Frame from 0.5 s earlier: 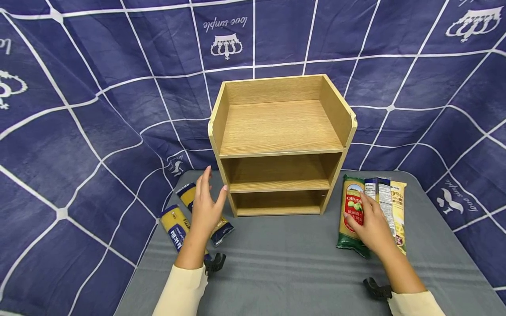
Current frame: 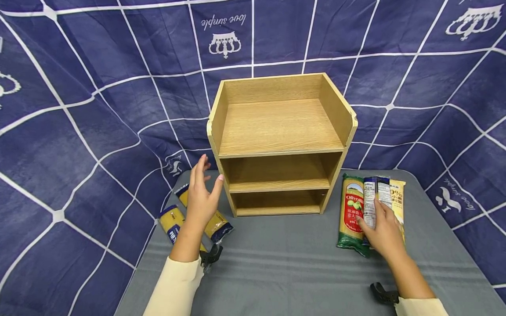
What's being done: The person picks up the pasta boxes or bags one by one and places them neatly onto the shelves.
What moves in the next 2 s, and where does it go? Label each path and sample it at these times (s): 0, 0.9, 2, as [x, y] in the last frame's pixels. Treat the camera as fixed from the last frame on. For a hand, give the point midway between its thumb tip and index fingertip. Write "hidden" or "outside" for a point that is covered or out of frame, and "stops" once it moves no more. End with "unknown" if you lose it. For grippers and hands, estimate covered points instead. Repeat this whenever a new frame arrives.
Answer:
left hand: [209, 165] [211, 145] [208, 131]
right hand: [369, 211] [383, 225] [380, 230]

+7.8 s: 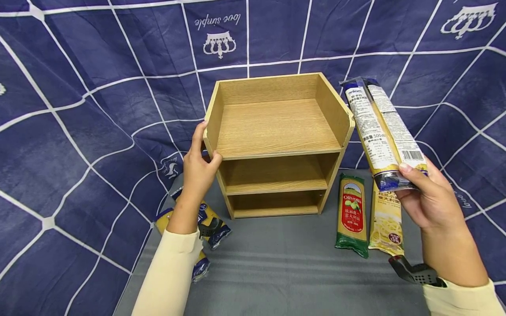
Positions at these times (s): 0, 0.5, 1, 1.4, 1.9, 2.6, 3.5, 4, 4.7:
blue and white spaghetti bag: [383, 133] [381, 127] [366, 130] [351, 137] [339, 141] [327, 146] [326, 143] stops
right hand: [402, 156] [403, 153] [389, 156] [374, 161] [363, 164] [346, 165] [339, 160] [347, 158] [336, 180]

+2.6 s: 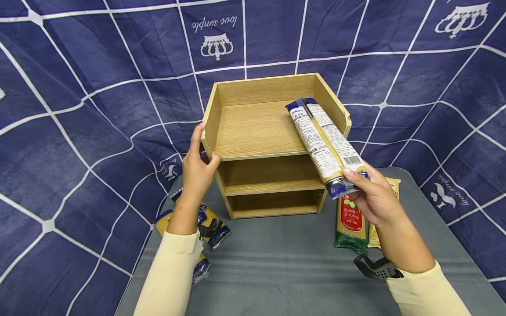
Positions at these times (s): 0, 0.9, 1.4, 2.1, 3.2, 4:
blue and white spaghetti bag: [324, 146] [322, 142] [321, 143] [320, 142] [316, 135] [313, 130]
right hand: [343, 164] [335, 159] [344, 157] [332, 178] [324, 166] [320, 156]

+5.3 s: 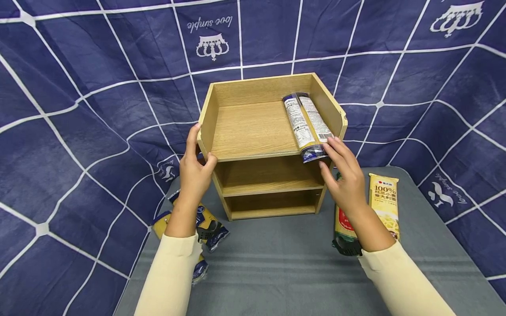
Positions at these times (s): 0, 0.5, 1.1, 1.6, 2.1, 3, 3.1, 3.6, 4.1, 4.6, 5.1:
right hand: [323, 154] [340, 167] [347, 187] [365, 204] [381, 220] [394, 231] [394, 232] [396, 234] [390, 239] [394, 232] [389, 230]

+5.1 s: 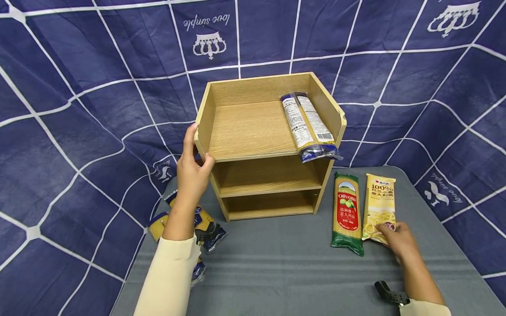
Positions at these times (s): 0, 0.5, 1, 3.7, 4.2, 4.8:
yellow spaghetti bag: [380, 209] [378, 210] [379, 211] [372, 212] [370, 212] [364, 217]
right hand: [386, 230] [378, 225] [382, 227] [378, 241] [375, 243] [372, 248]

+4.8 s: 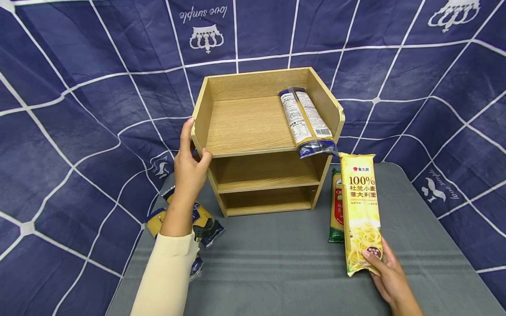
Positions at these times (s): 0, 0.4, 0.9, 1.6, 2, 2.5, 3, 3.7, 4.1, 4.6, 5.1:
yellow spaghetti bag: [361, 213] [357, 215] [355, 219] [336, 220] [323, 221] [319, 217] [318, 214] [316, 206] [313, 200] [312, 195] [309, 188]
right hand: [369, 244] [367, 247] [365, 252] [351, 251] [342, 250] [337, 244] [336, 239] [331, 230] [328, 223] [325, 216] [320, 207]

